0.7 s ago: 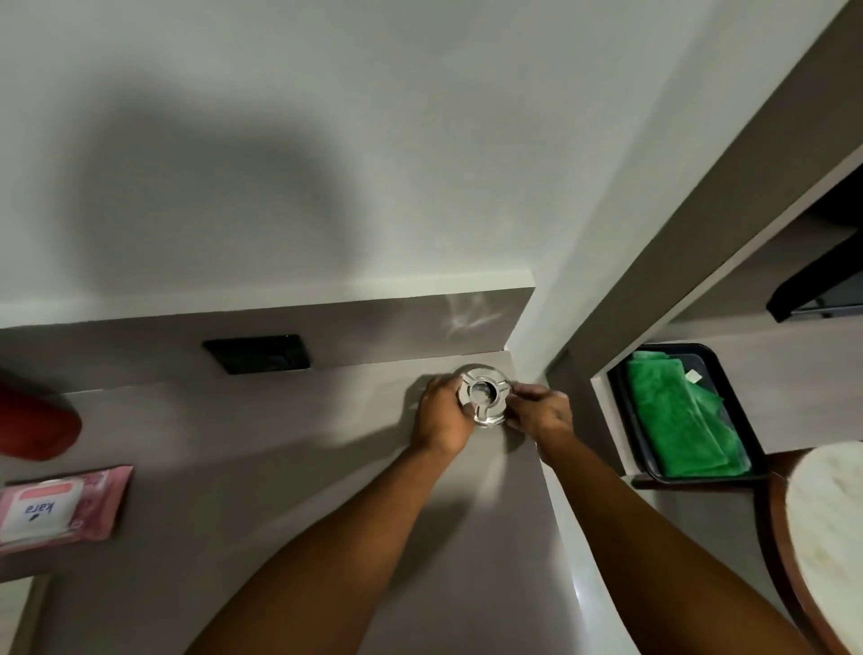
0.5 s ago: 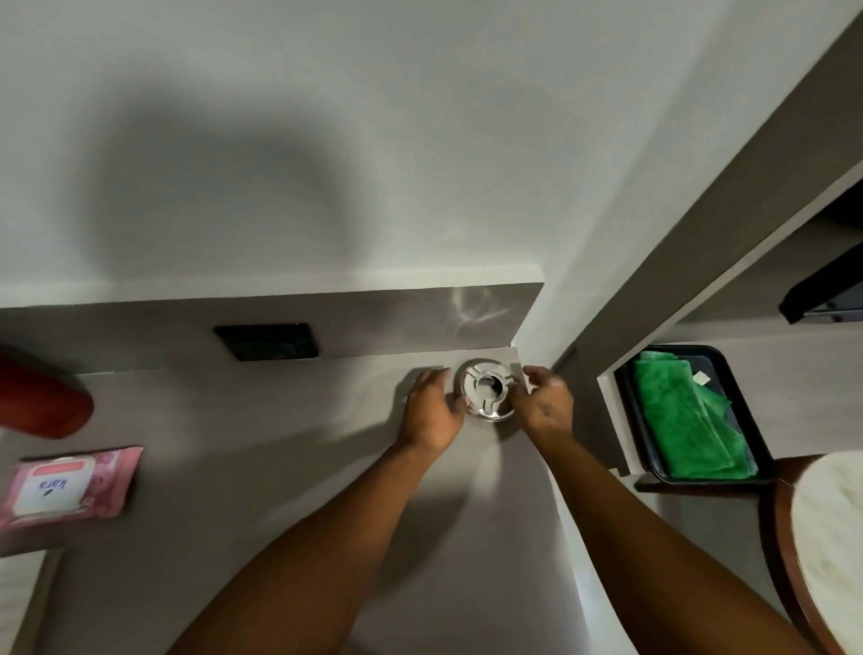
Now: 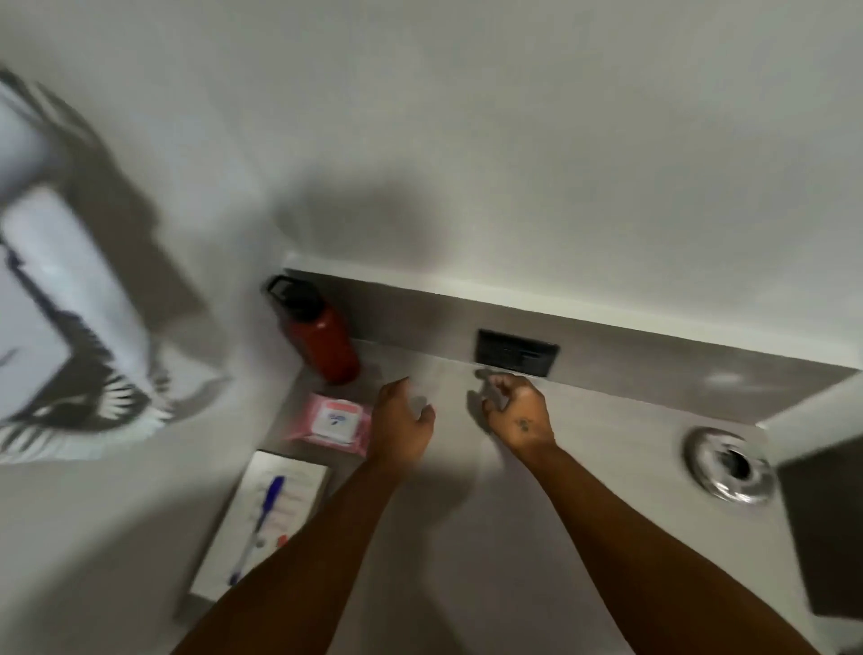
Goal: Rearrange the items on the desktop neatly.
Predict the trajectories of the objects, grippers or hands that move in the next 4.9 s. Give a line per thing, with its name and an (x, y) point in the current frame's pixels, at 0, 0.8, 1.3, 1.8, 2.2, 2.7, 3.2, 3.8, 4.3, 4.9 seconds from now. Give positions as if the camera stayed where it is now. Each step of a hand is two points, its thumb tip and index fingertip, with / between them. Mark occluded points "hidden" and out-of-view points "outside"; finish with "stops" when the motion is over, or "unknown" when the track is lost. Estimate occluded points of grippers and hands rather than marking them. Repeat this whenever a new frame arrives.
red water bottle with black cap: (317, 332) (356, 330) (414, 341) stops
pink wet wipes pack: (333, 423) (333, 423) (333, 423) (347, 431) (530, 513) (750, 628) (743, 613) stops
blue ballpoint pen: (258, 528) (258, 528) (258, 528) (258, 528) (258, 528) (258, 528) (258, 528) (258, 528) (251, 520) (491, 465)
left hand: (431, 407)/(412, 384) (368, 371)/(345, 333) (394, 390)/(376, 346) (325, 446)/(336, 403) (510, 520)/(526, 482) (728, 598)/(786, 604) (708, 569)/(795, 581) (358, 479)/(342, 435) (249, 535)/(242, 528) (456, 458)/(465, 452)
right hand: (487, 400)/(486, 389) (376, 339)/(373, 332) (442, 379)/(444, 371) (352, 461)/(362, 399) (518, 560)/(554, 500) outside (730, 639)/(808, 644) (382, 478)/(384, 436) (281, 503)/(272, 485) (536, 480)/(532, 477)

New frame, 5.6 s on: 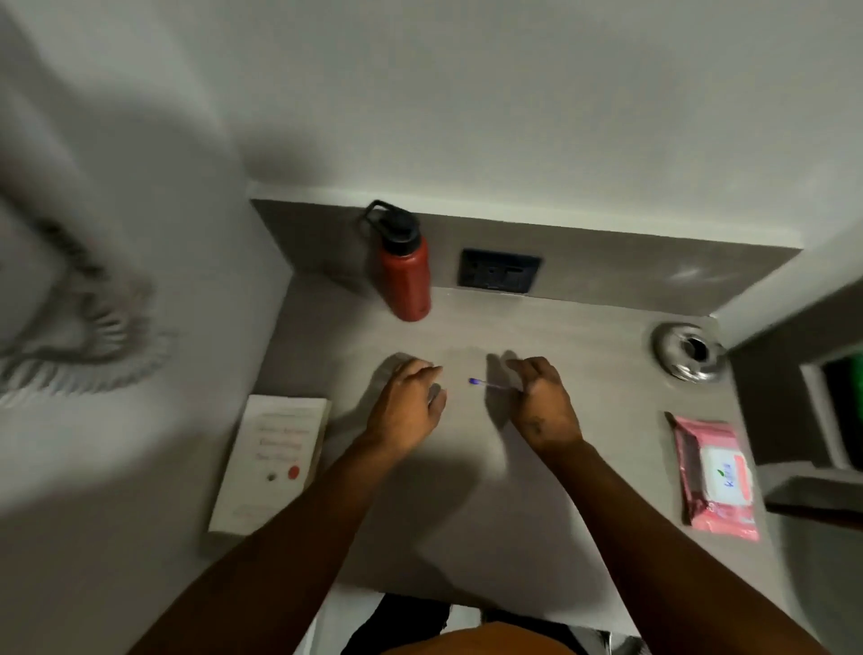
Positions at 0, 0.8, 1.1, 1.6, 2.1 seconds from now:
white paperback book: (271, 462) (303, 464) (436, 481) (511, 486) (507, 482)
left hand: (444, 389)/(437, 368) (312, 482)/(277, 442) (421, 497)/(399, 444) (491, 497)/(473, 448) (463, 388)/(475, 376)
right hand: (519, 392)/(509, 366) (337, 448)/(344, 424) (474, 480)/(473, 464) (550, 478)/(552, 472) (547, 403)/(545, 393)

